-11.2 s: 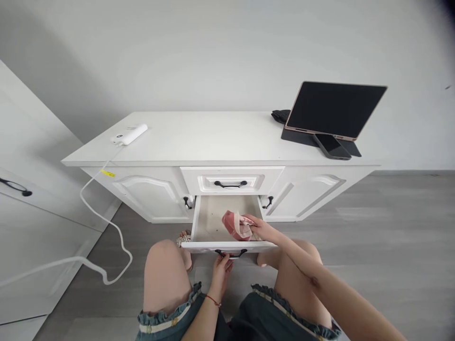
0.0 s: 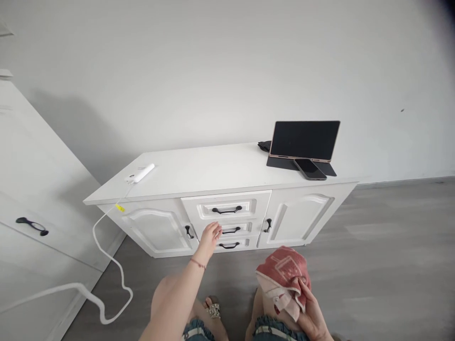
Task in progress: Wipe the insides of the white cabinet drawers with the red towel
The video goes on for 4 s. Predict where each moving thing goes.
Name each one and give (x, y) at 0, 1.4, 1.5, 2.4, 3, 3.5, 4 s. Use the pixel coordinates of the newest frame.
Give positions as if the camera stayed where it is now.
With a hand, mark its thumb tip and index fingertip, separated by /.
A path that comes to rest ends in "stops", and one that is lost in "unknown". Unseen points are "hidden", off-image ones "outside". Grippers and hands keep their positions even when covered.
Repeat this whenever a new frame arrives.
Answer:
red patterned towel: hidden (314, 226) (285, 206) (241, 229) (230, 218) (225, 213) (220, 209)
white drawer with black handle: (227, 207) (227, 255) (228, 259) stops
left hand: (218, 223)/(217, 223) (226, 260)/(225, 265) (226, 264)/(226, 270) (226, 266)/(227, 273) (225, 267)/(226, 276) stops

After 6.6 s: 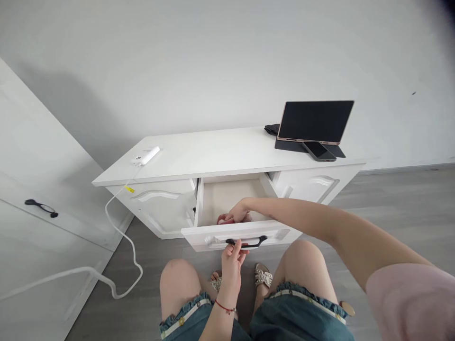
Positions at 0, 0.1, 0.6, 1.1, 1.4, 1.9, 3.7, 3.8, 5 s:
red patterned towel: (229, 219) (232, 216) (200, 214) (214, 210) (250, 207) (278, 212) (220, 227) (222, 225) (247, 209)
white drawer with black handle: (245, 236) (244, 236) (244, 213) (244, 212) (242, 216) (244, 215) (241, 212) stops
left hand: (239, 241)/(240, 249) (239, 240)/(240, 247) (239, 223)/(233, 227) (237, 222)/(230, 219) (237, 220)/(234, 229) (237, 219)/(235, 227) (221, 229)/(218, 229) (233, 219)/(230, 223) (241, 220)/(236, 219)
right hand: (237, 225)/(226, 226) (244, 220)/(232, 222) (218, 211)/(199, 212) (224, 221)/(213, 218) (261, 215)/(249, 215) (280, 224)/(268, 219) (222, 239)/(219, 238) unknown

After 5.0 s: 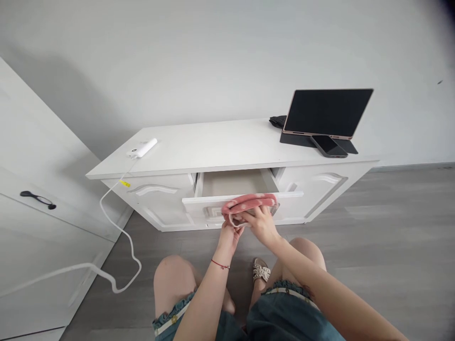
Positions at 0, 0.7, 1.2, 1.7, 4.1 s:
red patterned towel: (247, 207) (280, 210) (260, 223) (252, 231) (237, 253)
white drawer with black handle: (242, 208) (240, 199) (237, 183) stops
left hand: (241, 219)/(235, 217) (240, 204)/(234, 212) (237, 185)/(233, 191) (237, 181)/(234, 188) unknown
right hand: (246, 217)/(237, 214) (282, 217)/(276, 209) (260, 225)/(257, 220) (251, 227)/(249, 224) (246, 260)/(233, 246)

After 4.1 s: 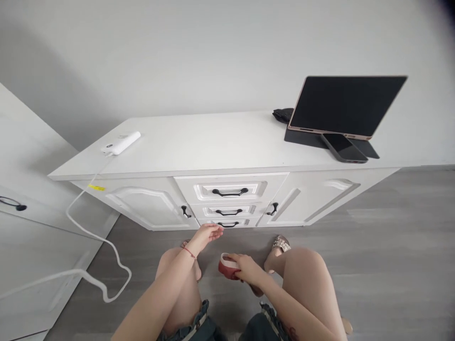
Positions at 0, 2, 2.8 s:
red patterned towel: (229, 267) (234, 253) (215, 240)
white drawer with black handle: (230, 209) (232, 263) (230, 263)
right hand: (239, 276)/(225, 258) (237, 244)/(236, 241) (215, 247)/(211, 237)

